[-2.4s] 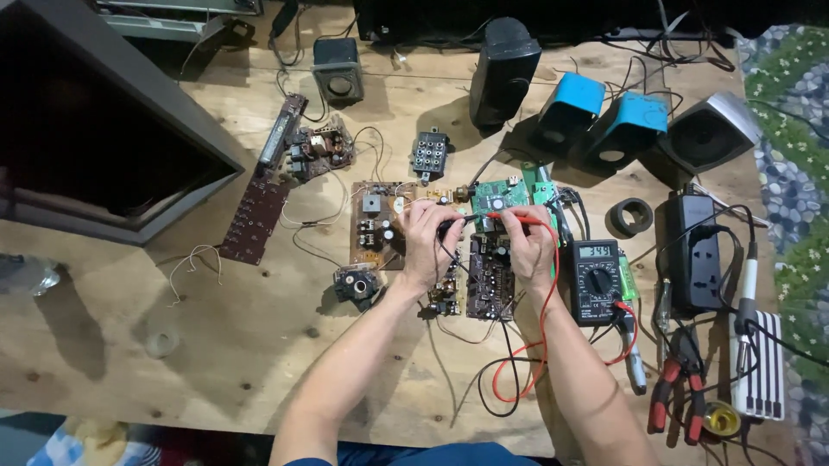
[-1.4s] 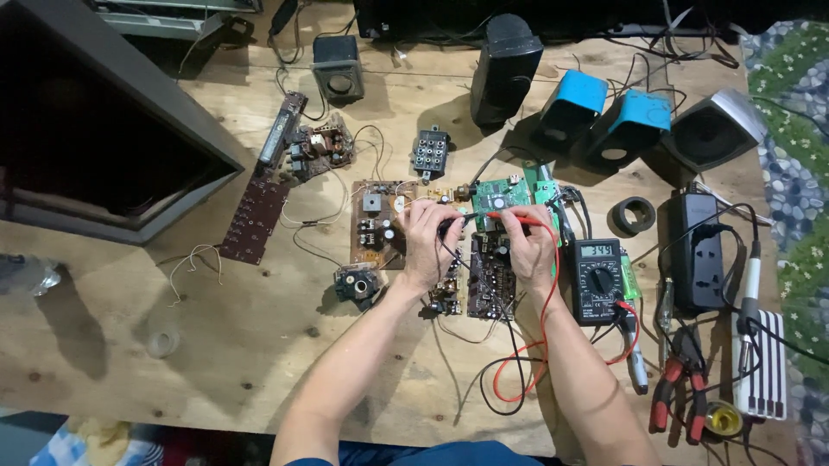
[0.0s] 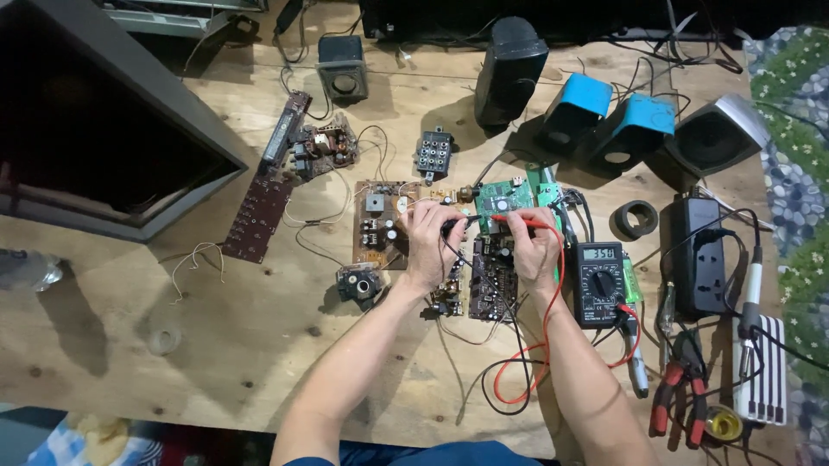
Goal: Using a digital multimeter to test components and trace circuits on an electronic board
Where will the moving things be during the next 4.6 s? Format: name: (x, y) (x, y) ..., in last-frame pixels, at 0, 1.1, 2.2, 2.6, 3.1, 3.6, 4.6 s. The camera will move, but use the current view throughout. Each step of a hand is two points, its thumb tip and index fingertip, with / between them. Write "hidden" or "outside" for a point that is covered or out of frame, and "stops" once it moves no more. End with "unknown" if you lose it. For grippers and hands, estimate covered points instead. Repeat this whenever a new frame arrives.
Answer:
red multimeter probe: (519, 221) (520, 220) (521, 220) (521, 220) (507, 232) (488, 235) (478, 243)
black multimeter probe: (457, 221) (457, 222) (458, 220) (457, 223) (418, 237) stops
left hand: (465, 221)/(463, 221) (465, 220)/(462, 220) (466, 219)/(463, 219) (467, 221)/(465, 221) (430, 233)/(428, 231) stops
right hand: (509, 213)/(510, 219) (509, 214)/(510, 218) (511, 213)/(510, 218) (510, 212)/(510, 217) (498, 225)/(496, 227) (478, 233)/(479, 230) (462, 238)/(466, 238)

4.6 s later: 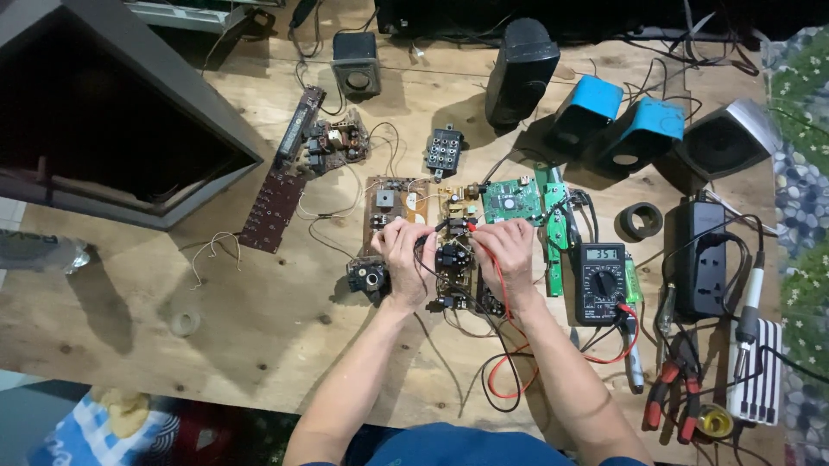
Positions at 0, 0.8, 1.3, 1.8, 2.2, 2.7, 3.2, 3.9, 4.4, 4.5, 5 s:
right hand: (468, 237)/(471, 237) (478, 233)/(479, 233) (481, 232)/(481, 234) (487, 232)/(485, 238) (486, 233)/(484, 239) (484, 233)/(483, 239) (480, 235)/(479, 240) (469, 240)/(472, 242) (476, 233)/(477, 234) (482, 235)/(481, 237) (489, 233)/(486, 239)

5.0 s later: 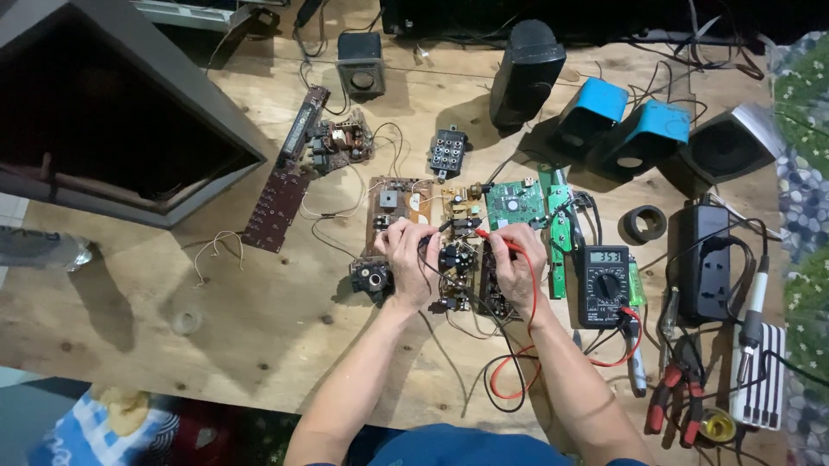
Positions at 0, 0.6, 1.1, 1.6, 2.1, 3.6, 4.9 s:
red multimeter probe: (500, 241) (500, 242) (503, 242) (512, 241) (503, 245) (502, 237) (527, 225)
black multimeter probe: (437, 232) (436, 232) (438, 230) (437, 237) (444, 259) (433, 247) (469, 227)
left hand: (439, 231)/(436, 234) (440, 231)/(436, 234) (439, 231)/(436, 234) (441, 237)/(438, 237) (452, 257)/(449, 256) (438, 244)/(438, 244) (478, 226)/(477, 223)
right hand: (494, 234)/(490, 240) (493, 234)/(490, 244) (496, 232)/(494, 242) (513, 232)/(508, 241) (494, 238)/(493, 244) (500, 229)/(494, 234) (522, 217)/(523, 221)

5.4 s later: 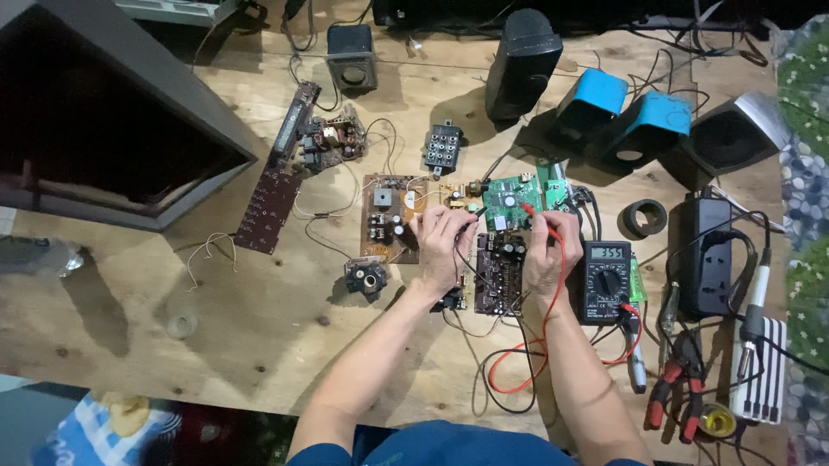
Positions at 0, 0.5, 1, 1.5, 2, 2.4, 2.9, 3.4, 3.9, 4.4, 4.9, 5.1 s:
red multimeter probe: (541, 221) (548, 215) (548, 218) (546, 220) (526, 223) stops
right hand: (539, 213)/(539, 218) (546, 210)/(547, 215) (546, 214)/(546, 220) (545, 214)/(542, 220) (520, 216)/(521, 220) (520, 216)/(520, 221) (523, 215)/(521, 222) (516, 216)/(518, 219) (518, 217)/(519, 221) (525, 216)/(522, 221) (519, 217)/(519, 222) (517, 216)/(517, 218)

